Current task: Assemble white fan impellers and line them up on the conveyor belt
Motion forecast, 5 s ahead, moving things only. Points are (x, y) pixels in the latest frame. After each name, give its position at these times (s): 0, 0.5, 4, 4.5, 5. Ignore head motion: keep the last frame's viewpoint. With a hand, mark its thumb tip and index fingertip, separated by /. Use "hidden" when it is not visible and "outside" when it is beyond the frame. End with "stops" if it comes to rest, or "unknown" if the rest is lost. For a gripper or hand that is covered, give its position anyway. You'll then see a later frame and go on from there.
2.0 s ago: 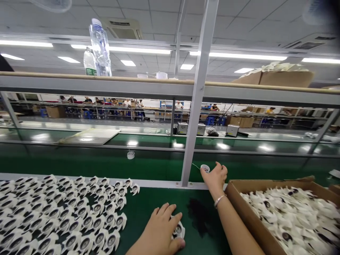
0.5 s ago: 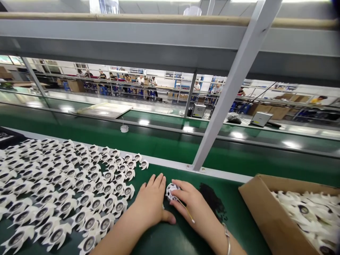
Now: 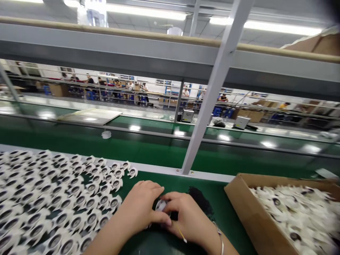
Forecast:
white round fan housing with wire: (161, 206) (97, 144) stops
left hand: (170, 224)/(165, 190) (163, 207)/(158, 185) unknown
right hand: (161, 224)/(158, 221) (171, 202)/(171, 177) (277, 200)/(272, 187) (312, 204)/(309, 199) (269, 238)/(262, 218)

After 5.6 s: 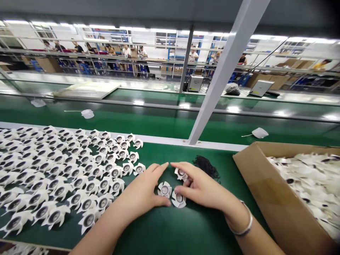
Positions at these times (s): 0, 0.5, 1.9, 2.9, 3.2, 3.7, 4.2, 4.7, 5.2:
white round fan housing with wire: (260, 132) (260, 132) (260, 132) (260, 132) (260, 132) (260, 132) (260, 132) (260, 132) (172, 133)
white fan impeller: (181, 174) (177, 174) (177, 170) (175, 182) (175, 182) (173, 183) (172, 184) (173, 181) (172, 176)
white fan impeller: (165, 190) (161, 210) stops
left hand: (168, 204)/(169, 166) (171, 179)/(174, 170) (181, 190)/(181, 176) (172, 170)/(173, 166) (171, 173)/(173, 169) (174, 185)/(175, 174) (171, 188)/(173, 184) (171, 184)/(173, 178) (169, 180)/(171, 167)
right hand: (177, 192)/(170, 166) (180, 176)/(174, 167) (210, 165)/(206, 165) (211, 194)/(207, 183) (205, 183)/(202, 184) (196, 177)/(196, 182) (176, 183)/(177, 186) (179, 162)/(174, 158) (173, 138)/(175, 133)

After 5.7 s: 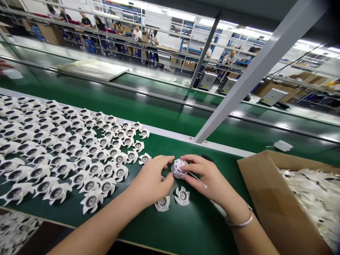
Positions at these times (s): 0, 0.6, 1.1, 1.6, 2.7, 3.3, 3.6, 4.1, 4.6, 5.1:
white round fan housing with wire: (180, 168) (187, 165) (187, 174) (125, 100) stops
white round fan housing with wire: (283, 146) (283, 146) (283, 146) (283, 146) (283, 146) (283, 146) (283, 146) (217, 129) (185, 167) (182, 168)
white fan impeller: hidden hidden hidden (164, 184) (174, 174) (173, 171) (175, 174) (176, 173) (177, 174) (179, 173)
left hand: (171, 173)/(176, 158) (176, 165)/(182, 162) (176, 166)/(177, 170) (166, 178)/(172, 174) (174, 179)/(181, 161) (172, 177)/(179, 162) (177, 183)/(179, 161) (178, 183)/(181, 162) (172, 162)/(175, 151) (177, 164)/(181, 166)
right hand: (184, 174)/(179, 170) (181, 174)/(175, 172) (180, 175)/(176, 174) (204, 155)/(200, 150) (179, 175)/(181, 179) (178, 179)/(177, 182) (221, 143)/(218, 140) (219, 131)/(219, 124) (191, 168)/(194, 160) (183, 177)/(177, 172)

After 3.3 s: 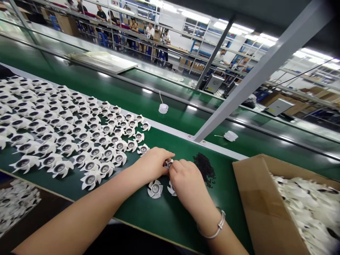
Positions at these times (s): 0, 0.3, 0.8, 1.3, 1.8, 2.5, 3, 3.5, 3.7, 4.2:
white round fan housing with wire: (231, 136) (231, 136) (217, 128) (175, 151) (177, 156) (171, 111) stops
white fan impeller: (155, 188) (155, 188) (155, 188) (155, 188) (155, 188) (156, 188) (167, 168) (168, 168) (173, 168) (176, 177)
left hand: (167, 169)/(175, 156) (171, 175)/(175, 155) (172, 175)/(177, 157) (169, 153)/(172, 144) (173, 156)/(177, 160) (160, 200)/(164, 174) (169, 173)/(172, 167) (172, 170)/(175, 168) (179, 173)/(178, 166) (181, 192)/(181, 171)
right hand: (172, 171)/(171, 174) (218, 142)/(216, 140) (218, 133)/(219, 126) (185, 160)/(189, 154) (177, 170)/(172, 165) (200, 156)/(197, 153) (198, 171)/(194, 177) (197, 169)/(195, 174) (202, 169)/(198, 174) (197, 171)/(195, 178)

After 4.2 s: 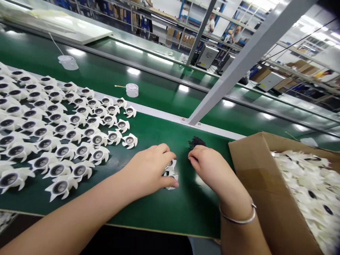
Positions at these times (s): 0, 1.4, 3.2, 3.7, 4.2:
white fan impeller: (171, 166) (170, 159) (174, 165) (170, 154) (166, 144)
left hand: (178, 184)/(176, 160) (168, 165)/(172, 152) (169, 183)/(176, 165) unknown
right hand: (193, 157)/(192, 165) (193, 156)/(189, 157) unknown

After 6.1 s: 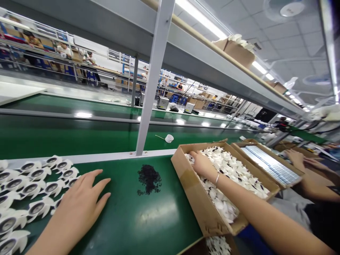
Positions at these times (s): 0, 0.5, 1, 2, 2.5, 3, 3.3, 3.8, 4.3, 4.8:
handful of white fan impellers: (190, 159) (196, 155) (208, 151) (130, 207) (135, 215) (135, 224) stops
white fan impeller: hidden hidden hidden hidden hidden (125, 196) (120, 187) (112, 185) (112, 188) (113, 183)
left hand: (107, 191)/(108, 179) (102, 189)/(104, 181) (102, 191)/(105, 182) (112, 211)/(118, 205) (113, 216)/(137, 199) (119, 204)/(128, 201) (116, 189)/(122, 184) (115, 189)/(115, 180) (112, 191)/(114, 185) (111, 188)/(110, 185)
right hand: (189, 163)/(190, 156) (196, 156)/(196, 152) (206, 153)/(209, 149) (128, 216)/(123, 198) (132, 245)/(123, 221) (151, 191)/(149, 193) (147, 192)/(147, 195) (130, 182)/(130, 187) (116, 182)/(118, 185) (109, 162)/(108, 163)

